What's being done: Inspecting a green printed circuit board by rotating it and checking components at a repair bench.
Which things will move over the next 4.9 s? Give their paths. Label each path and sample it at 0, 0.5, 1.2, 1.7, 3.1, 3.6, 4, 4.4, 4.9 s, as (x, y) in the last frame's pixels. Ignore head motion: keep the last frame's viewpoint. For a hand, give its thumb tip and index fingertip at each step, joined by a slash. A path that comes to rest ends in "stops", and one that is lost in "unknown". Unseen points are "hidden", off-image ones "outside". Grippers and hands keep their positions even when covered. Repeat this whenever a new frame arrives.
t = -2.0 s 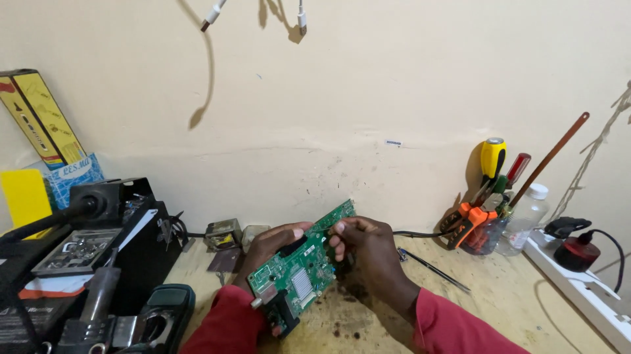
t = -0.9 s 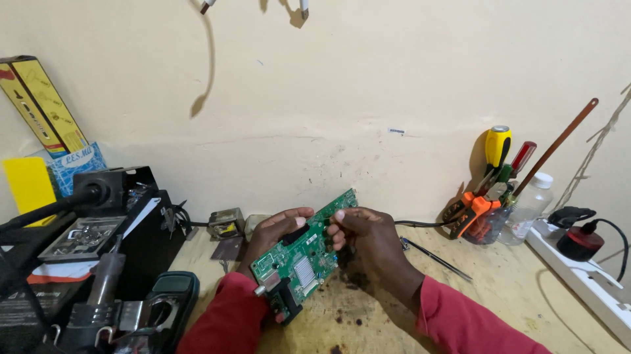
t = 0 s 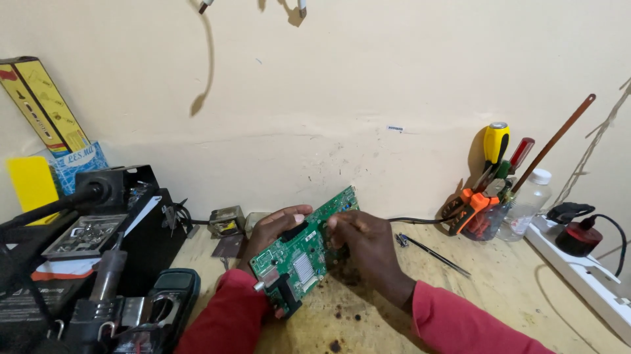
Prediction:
right hand: (332, 220)/(327, 228) (342, 206)/(335, 218) (333, 215)/(326, 222) (323, 218)/(321, 220) (340, 206)/(331, 210) (334, 216)/(330, 216) (332, 220)/(330, 220) (339, 208)/(333, 210) (337, 216)/(334, 216)

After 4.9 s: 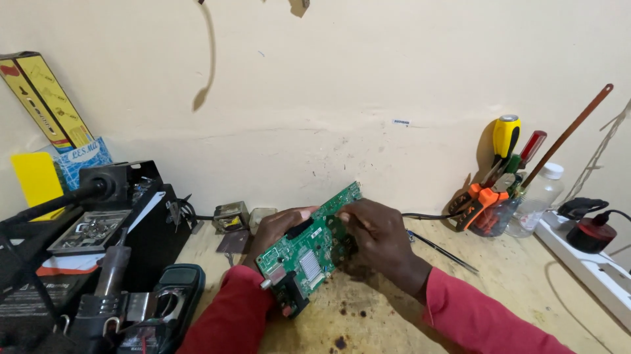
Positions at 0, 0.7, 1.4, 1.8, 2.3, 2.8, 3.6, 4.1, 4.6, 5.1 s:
right hand: (342, 213)/(338, 213) (332, 210)/(329, 208) (322, 224)/(319, 223) (324, 221)/(326, 218) (331, 216)/(333, 215) (333, 208)/(336, 210) (336, 206)/(329, 210) (344, 206)/(335, 209) (335, 211)/(331, 212) (348, 205)/(341, 207)

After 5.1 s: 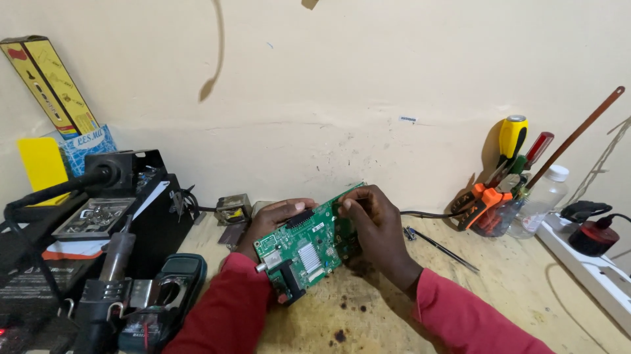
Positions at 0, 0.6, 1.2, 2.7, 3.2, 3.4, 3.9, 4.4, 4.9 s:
green printed circuit board: (314, 242) (314, 242) (315, 242) (316, 243) (319, 258) (322, 269) stops
left hand: (306, 209)/(314, 202) (304, 207)/(313, 201) (304, 206)/(312, 200) (296, 201)/(312, 203) (305, 233)/(312, 218) (309, 245)/(315, 228) (307, 243)/(317, 233) (320, 235)/(318, 234) (314, 229)/(317, 236)
right hand: (353, 200)/(346, 201) (338, 207)/(334, 205) (337, 206)/(331, 206) (339, 201)/(333, 196) (327, 210)/(331, 210) (328, 216)/(326, 215) (327, 218)/(324, 215) (331, 213)/(335, 212) (331, 220)/(328, 214)

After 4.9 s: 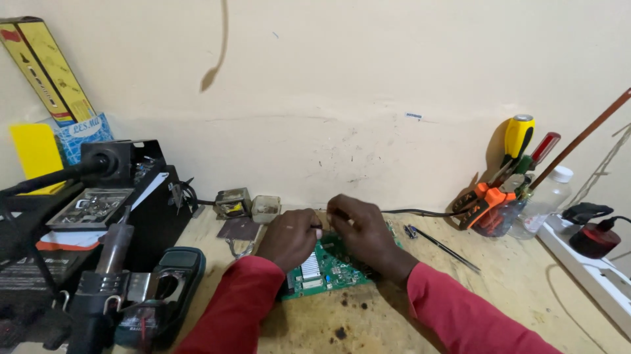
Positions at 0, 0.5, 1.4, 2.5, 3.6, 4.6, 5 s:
right hand: (330, 215)/(327, 209) (332, 216)/(331, 212) (335, 216)/(339, 217) stops

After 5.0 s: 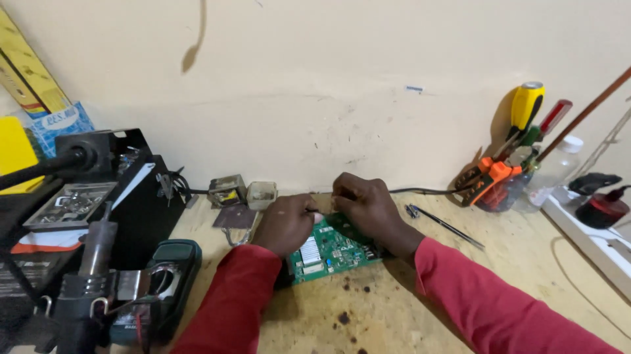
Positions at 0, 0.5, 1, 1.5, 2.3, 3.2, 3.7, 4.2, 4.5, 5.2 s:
green printed circuit board: (322, 247) (322, 247) (336, 213) (337, 212) (332, 215) (333, 215) (332, 216) (332, 224) stops
left hand: (312, 214)/(316, 215) (316, 219)/(321, 209) (292, 173)/(310, 171) (310, 213)/(318, 173) (292, 212)/(310, 171) (297, 210)/(314, 170) (295, 211)/(313, 169) (299, 221)/(321, 183) (300, 224)/(321, 183) (303, 225)/(327, 181)
right hand: (333, 200)/(336, 198) (333, 202)/(333, 197) (358, 171)/(355, 167) (381, 158)/(381, 157) (382, 167)/(382, 164) (375, 170)/(374, 168) (369, 172)/(371, 170) (358, 178)/(353, 178) (351, 178)/(345, 179) (344, 178)/(339, 172)

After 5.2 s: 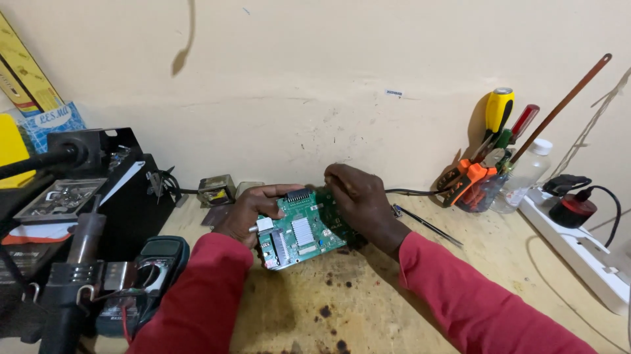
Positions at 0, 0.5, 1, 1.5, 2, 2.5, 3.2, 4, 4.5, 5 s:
right hand: (329, 179)/(324, 174) (330, 176)/(325, 171) (343, 171)/(338, 173) (340, 174)/(334, 173) (338, 172)/(337, 166) (336, 171)/(338, 171) (343, 175)/(342, 177) (338, 175)/(339, 177) (339, 178)/(336, 183) (340, 184)/(335, 189)

